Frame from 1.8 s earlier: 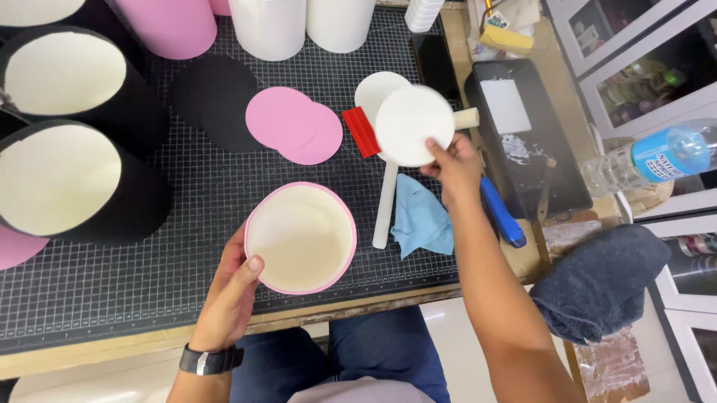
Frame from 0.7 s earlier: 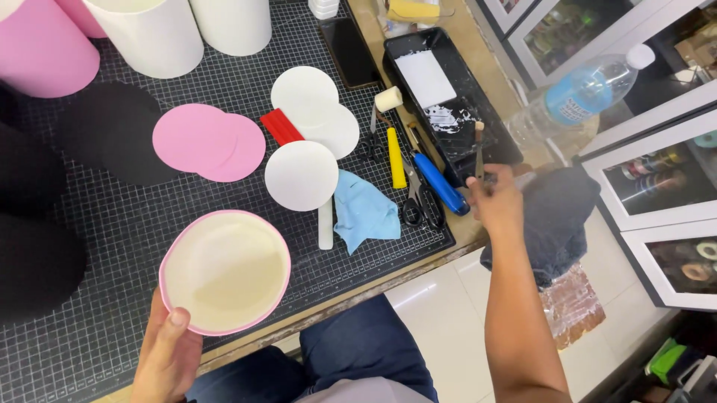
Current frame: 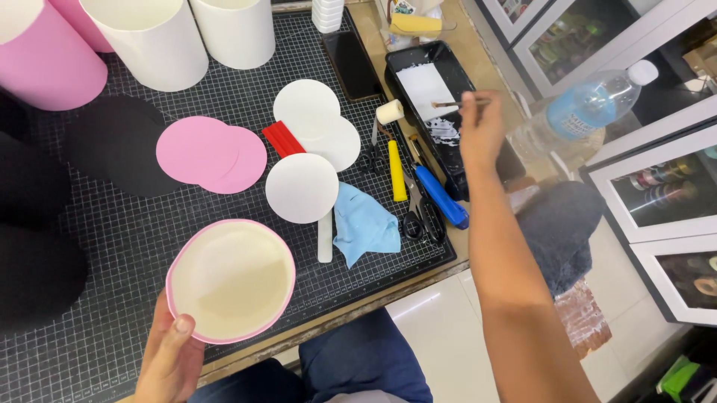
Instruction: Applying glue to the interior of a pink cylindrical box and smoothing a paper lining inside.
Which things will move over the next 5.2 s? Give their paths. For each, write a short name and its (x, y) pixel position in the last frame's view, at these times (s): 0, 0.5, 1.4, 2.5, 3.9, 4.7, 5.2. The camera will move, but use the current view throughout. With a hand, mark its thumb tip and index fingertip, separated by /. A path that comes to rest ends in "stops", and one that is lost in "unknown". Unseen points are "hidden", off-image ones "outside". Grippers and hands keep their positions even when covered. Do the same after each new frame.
thin glue brush: (462, 103) (478, 127) (476, 174) (177, 322) (215, 332) (232, 318) (490, 129)
left hand: (186, 321)/(193, 267) (189, 315)/(189, 262) (200, 331)/(171, 270) (212, 348)/(169, 270) (221, 358)/(177, 267) (232, 341)/(182, 262) (200, 336)/(169, 270)
right hand: (466, 94)/(471, 98) (485, 111)/(490, 119) (524, 167)/(517, 171) (214, 316)/(202, 305) (245, 327)/(262, 321) (273, 306)/(276, 305) (515, 119)/(519, 122)

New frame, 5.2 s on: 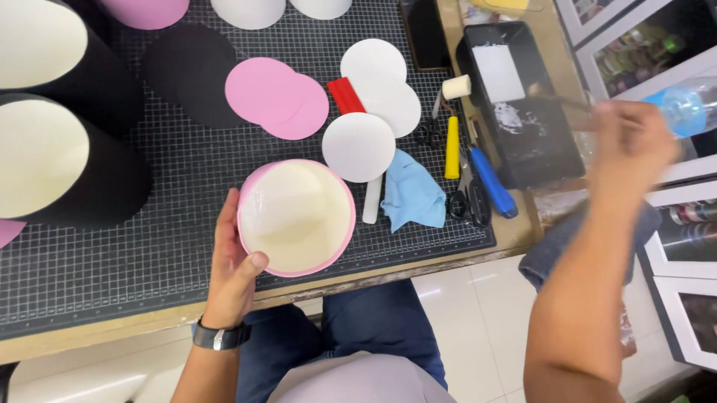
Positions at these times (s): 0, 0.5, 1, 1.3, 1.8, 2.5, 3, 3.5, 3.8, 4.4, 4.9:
thin glue brush: (583, 107) (541, 118) (546, 121) (568, 115) (573, 132) (582, 136) (562, 138) (547, 168) (559, 176) (540, 116) (548, 120)
right hand: (604, 104)/(608, 109) (548, 99)/(552, 108) (557, 106)/(559, 110) (605, 113)/(589, 113) (584, 122)/(583, 122) (630, 111)/(621, 128) (565, 132)/(576, 135) (542, 178)/(547, 178) (567, 186)/(572, 183) (558, 118)/(551, 125) (560, 106)/(565, 105)

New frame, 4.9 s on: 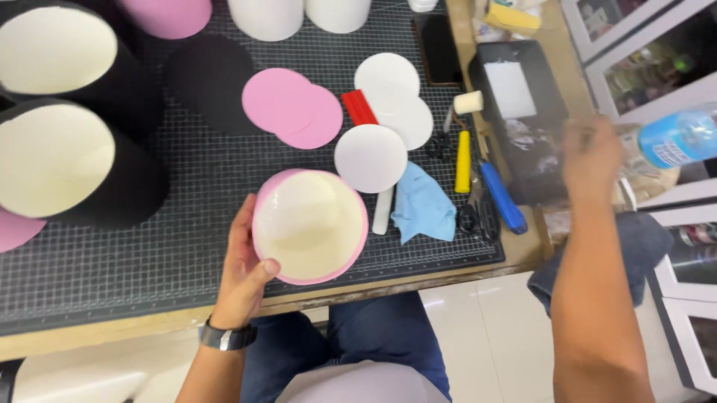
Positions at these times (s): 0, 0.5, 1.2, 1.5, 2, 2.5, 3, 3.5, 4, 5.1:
pink cylindrical box: (309, 226) (314, 228) (311, 231) (311, 230) (313, 228) (317, 228) (318, 226) (320, 227) (317, 228) (326, 228)
thin glue brush: (560, 139) (322, 237) (317, 225) (317, 224) (329, 209) (320, 215) (302, 231) (300, 234) (314, 216) (348, 229)
left hand: (274, 264)/(250, 200) (293, 275)/(253, 200) (307, 284)/(259, 200) (304, 286)/(259, 200) (307, 277)/(261, 198) (309, 275)/(262, 198) (302, 266)/(258, 193) (300, 271)/(258, 196) (297, 274)/(258, 198) (314, 271)/(266, 197)
right hand: (573, 125)/(578, 124) (330, 257)/(326, 248) (316, 242)/(317, 232) (318, 244)/(316, 232) (328, 224)/(333, 218) (324, 230)/(320, 223) (308, 249)/(304, 240) (302, 252)/(295, 243) (317, 236)/(303, 220) (352, 240)/(349, 240)

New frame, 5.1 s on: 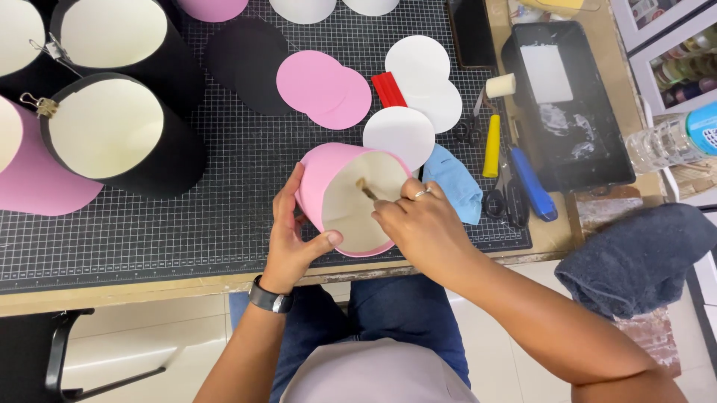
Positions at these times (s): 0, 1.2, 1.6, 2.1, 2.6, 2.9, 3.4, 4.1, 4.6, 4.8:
pink cylindrical box: (354, 198) (350, 198) (355, 198) (354, 199) (356, 200) (354, 200) (355, 197) (348, 197) (339, 185) (337, 185)
thin glue brush: (376, 199) (370, 174) (387, 185) (379, 184) (384, 192) (374, 186) (407, 196) (563, 92) (589, 127) (591, 139)
left hand: (342, 238)/(298, 168) (349, 242)/(296, 167) (348, 238)/(297, 166) (352, 242)/(298, 165) (353, 242)/(299, 168) (353, 244)/(299, 169) (345, 235)/(294, 166) (325, 233)/(289, 174) (314, 221)/(281, 167) (319, 224)/(279, 167)
right hand: (379, 210)/(377, 210) (366, 184)/(359, 179) (392, 199)/(388, 190) (382, 198)/(378, 191) (386, 203)/(386, 199) (381, 198)/(380, 195) (423, 204)/(418, 199) (568, 90)/(570, 92) (591, 124)/(593, 129) (596, 128)/(595, 132)

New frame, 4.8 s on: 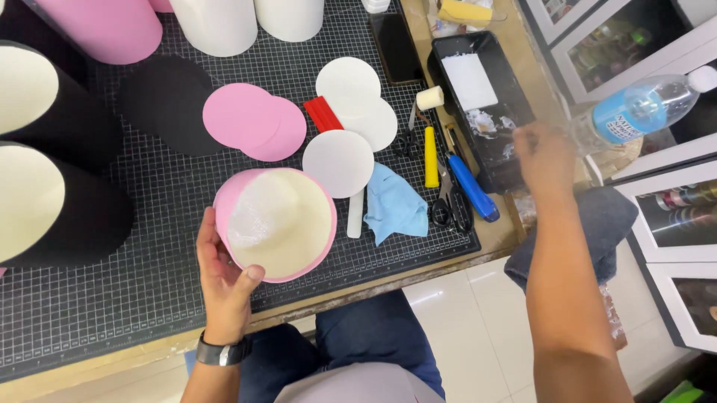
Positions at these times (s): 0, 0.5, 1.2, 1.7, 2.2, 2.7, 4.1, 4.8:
thin glue brush: (518, 141) (517, 158) (284, 239) (296, 216) (298, 211) (299, 230) (297, 234) (295, 223)
left hand: (257, 271)/(209, 214) (267, 276)/(210, 217) (282, 286)/(209, 216) (291, 287)/(213, 214) (292, 283)/(214, 209) (291, 280)/(213, 209) (283, 282)/(209, 208) (280, 286)/(209, 211)
right hand: (520, 130)/(520, 134) (552, 155)/(549, 172) (285, 251)/(293, 247) (299, 226)/(301, 224) (302, 219)/(306, 219) (302, 236)/(312, 236) (306, 235)/(309, 234) (300, 230)/(307, 230)

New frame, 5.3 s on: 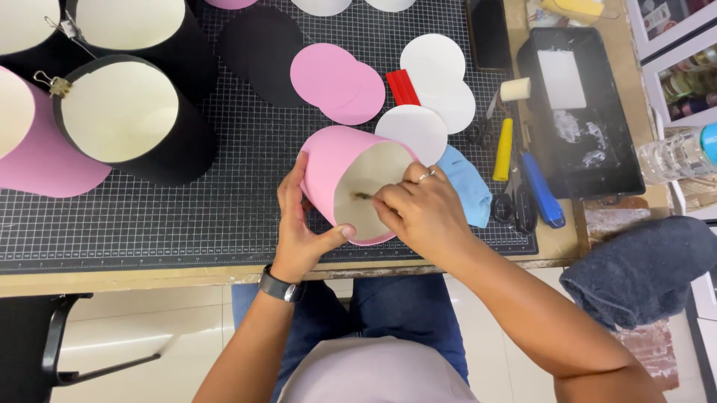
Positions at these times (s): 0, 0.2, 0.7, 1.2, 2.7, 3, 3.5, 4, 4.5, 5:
thin glue brush: (373, 198) (378, 167) (379, 180) (376, 158) (343, 175) (333, 194) (333, 183) (326, 189) (325, 192) (339, 176)
left hand: (358, 234)/(301, 153) (357, 234)/(299, 154) (352, 229)/(296, 153) (355, 231)/(298, 155) (341, 226)/(289, 159) (329, 226)/(291, 155) (322, 229)/(290, 155) stops
right hand: (375, 198)/(382, 200) (380, 173)/(383, 174) (379, 188)/(381, 188) (376, 168)/(376, 165) (338, 192)/(326, 182) (333, 211)/(327, 208) (335, 206)/(332, 197) (339, 209)/(323, 196) (346, 209)/(326, 195) (349, 190)/(339, 175)

